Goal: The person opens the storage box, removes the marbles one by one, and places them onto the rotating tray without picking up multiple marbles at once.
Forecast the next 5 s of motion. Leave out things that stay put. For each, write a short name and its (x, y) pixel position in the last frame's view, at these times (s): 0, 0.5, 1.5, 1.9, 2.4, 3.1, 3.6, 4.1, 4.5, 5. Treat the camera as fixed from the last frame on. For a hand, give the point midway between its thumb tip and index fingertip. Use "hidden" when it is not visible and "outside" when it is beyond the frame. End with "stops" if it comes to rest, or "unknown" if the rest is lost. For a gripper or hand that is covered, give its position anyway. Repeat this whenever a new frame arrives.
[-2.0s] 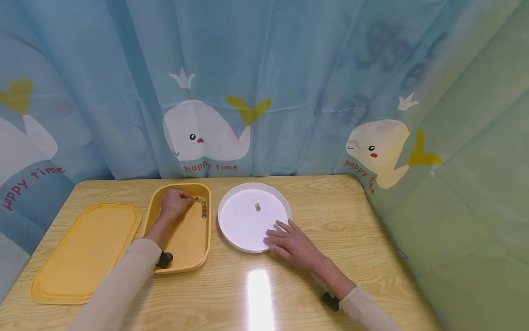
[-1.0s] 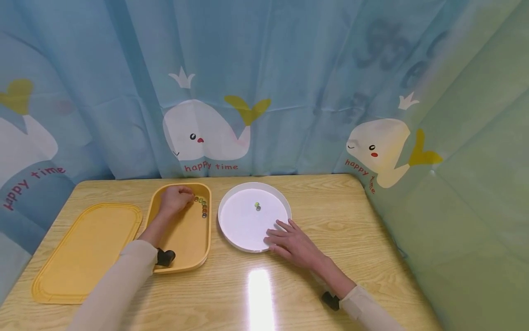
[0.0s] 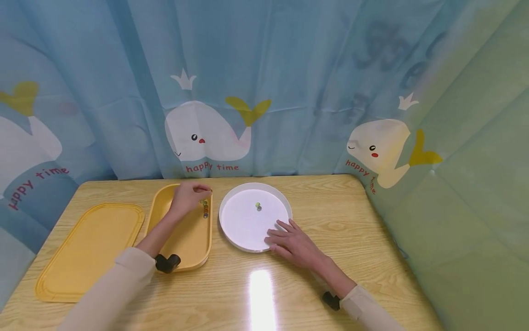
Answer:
green glass marble: (212, 191) (231, 194) (254, 200) (257, 203) (256, 205) (255, 207) stops
left hand: (208, 191) (229, 195) (253, 201) (256, 203) (255, 204) stops

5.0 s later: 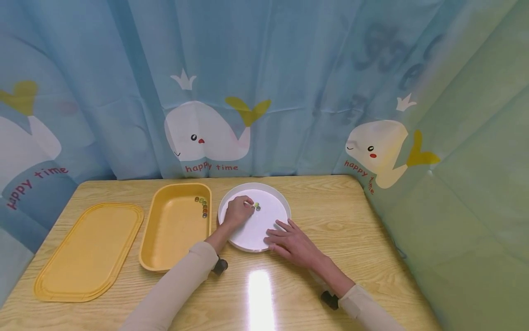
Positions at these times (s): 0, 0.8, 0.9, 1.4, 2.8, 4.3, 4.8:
left hand: (252, 208) (252, 197) (250, 195) (223, 188) (193, 195) (195, 200) (195, 200)

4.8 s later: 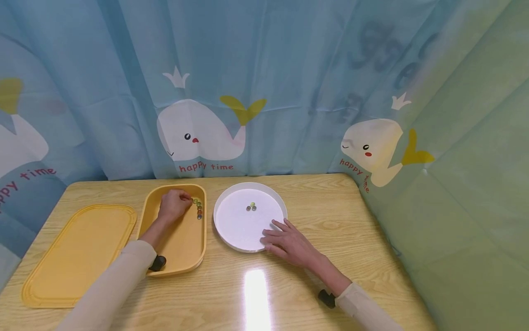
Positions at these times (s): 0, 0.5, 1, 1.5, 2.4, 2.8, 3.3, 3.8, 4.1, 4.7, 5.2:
green glass marble: (192, 200) (191, 200) (191, 197) (190, 194) (206, 187) (221, 189) (236, 193) (243, 192) (245, 193) stops
left hand: (190, 201) (189, 201) (189, 197) (188, 193) (205, 186) (221, 190) (235, 194) (243, 193) (244, 194) stops

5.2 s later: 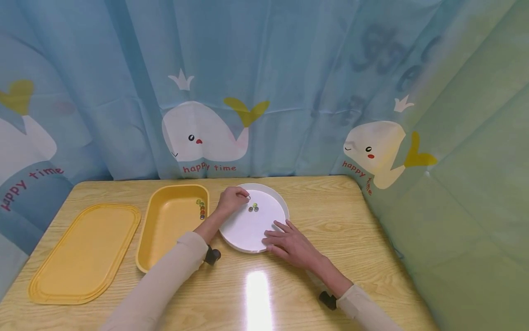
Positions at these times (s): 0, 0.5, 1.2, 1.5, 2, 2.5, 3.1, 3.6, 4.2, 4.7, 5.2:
left hand: (248, 199) (247, 201) (248, 202) (249, 203) (250, 203) (249, 203) (249, 202) (252, 193) (240, 180) (217, 185) (201, 191)

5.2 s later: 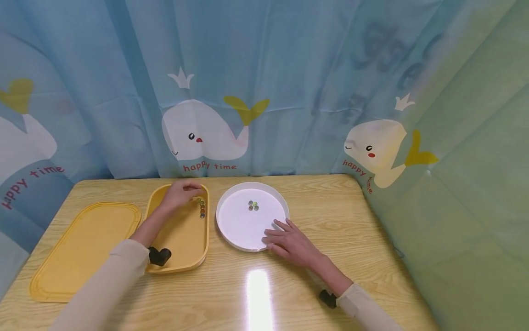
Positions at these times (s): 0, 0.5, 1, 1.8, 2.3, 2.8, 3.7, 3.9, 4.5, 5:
left hand: (201, 190) (194, 194) (194, 198) (194, 200) (195, 200) (196, 200) (197, 200) (197, 199) (195, 195) (196, 191)

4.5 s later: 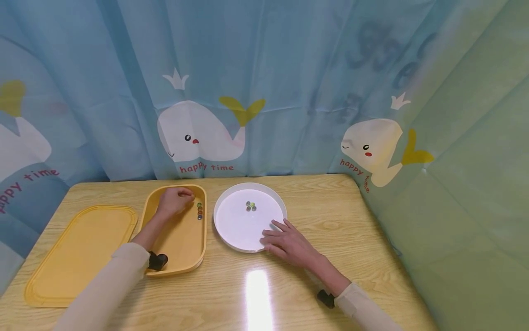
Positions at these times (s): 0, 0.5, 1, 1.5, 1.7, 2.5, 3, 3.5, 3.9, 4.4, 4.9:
yellow-green glass marble: (193, 197) (196, 192) (203, 185) (222, 188) (230, 191) (243, 197) (243, 201) (244, 204) stops
left hand: (192, 197) (193, 192) (201, 186) (221, 189) (229, 192) (243, 199) (242, 201) (242, 204) stops

